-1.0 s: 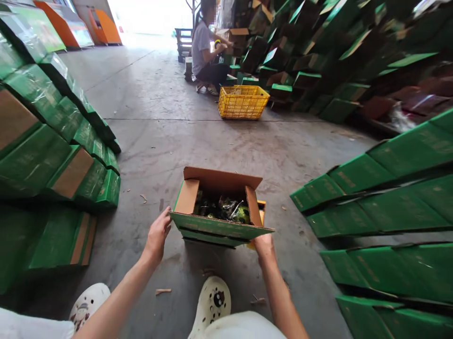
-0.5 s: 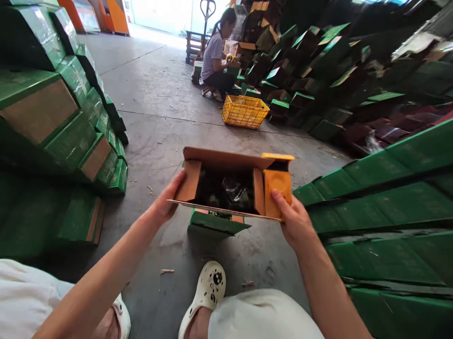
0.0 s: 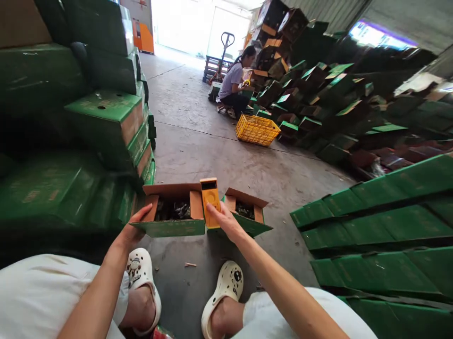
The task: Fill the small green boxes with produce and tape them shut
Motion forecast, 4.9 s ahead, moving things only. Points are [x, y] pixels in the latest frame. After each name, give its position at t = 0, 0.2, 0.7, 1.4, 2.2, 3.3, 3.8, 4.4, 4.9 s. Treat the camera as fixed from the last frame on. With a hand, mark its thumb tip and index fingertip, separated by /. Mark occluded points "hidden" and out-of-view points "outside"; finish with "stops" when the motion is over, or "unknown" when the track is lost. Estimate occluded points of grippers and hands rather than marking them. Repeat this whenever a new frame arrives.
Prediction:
small green cardboard produce box: [173, 211] [166, 230] [184, 239] [185, 242] [184, 239] stops
orange tape dispenser with yellow tape roll: [211, 203] [198, 220] [209, 224] [209, 226] [210, 233] [214, 244] stops
left hand: [152, 206]/[160, 207] [157, 223]/[161, 226] [173, 239]/[166, 231] [164, 227]/[158, 222] [179, 240]/[184, 239] [188, 258]/[190, 249] [180, 243]/[187, 238] [183, 241]/[189, 233] [179, 248]/[189, 236]
right hand: [206, 203]/[207, 204] [194, 221]/[197, 223] [201, 239]/[211, 234] [203, 238]/[210, 235] [210, 246]/[212, 240] [185, 234]/[185, 234] unknown

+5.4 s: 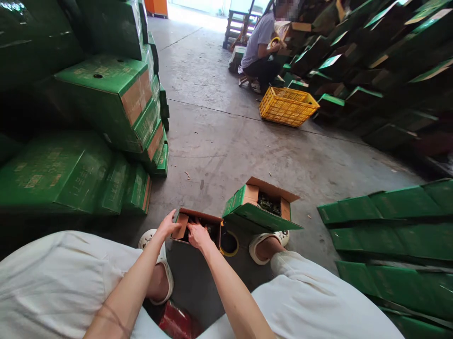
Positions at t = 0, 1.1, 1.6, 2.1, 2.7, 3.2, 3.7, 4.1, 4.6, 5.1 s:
orange tape dispenser with yellow tape roll: [228, 240] [228, 240] [228, 240] [228, 240] [228, 240] [226, 237] [226, 243] [194, 225] [186, 225] [178, 224]
left hand: [177, 222]/[175, 208] [183, 227]/[181, 212] [184, 229]/[183, 212] [184, 235]/[185, 214] [190, 247]/[199, 222] [187, 240]/[197, 222] [182, 233]/[197, 222] [184, 237]/[197, 222] [182, 211]/[188, 218] [181, 210]/[181, 213]
right hand: [192, 232]/[182, 223] [201, 250]/[206, 246] [205, 231]/[225, 219] [208, 232]/[207, 229] [197, 240]/[205, 226] [219, 240]/[226, 239] [228, 233]/[231, 247] [203, 221]/[203, 226] [196, 219]/[199, 227] [190, 220]/[193, 226]

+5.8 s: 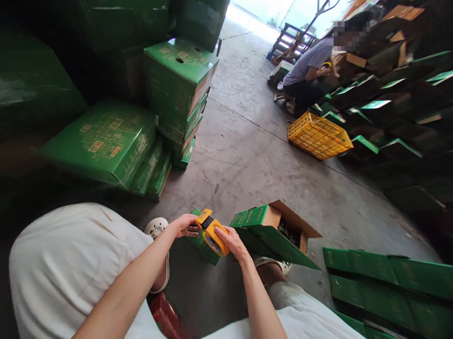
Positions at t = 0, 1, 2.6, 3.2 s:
orange tape dispenser with yellow tape roll: [214, 234] hidden [240, 292] [244, 295]
left hand: [205, 220]/[202, 221] [213, 226]/[210, 227] [229, 291]/[220, 292] [222, 289]/[218, 282]

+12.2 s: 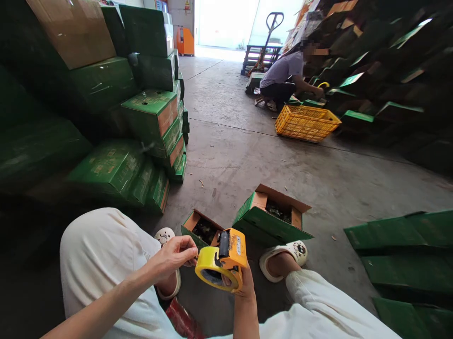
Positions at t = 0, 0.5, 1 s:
left hand: [202, 248]/[195, 254] [199, 258]/[198, 260] [194, 266]/[198, 264]

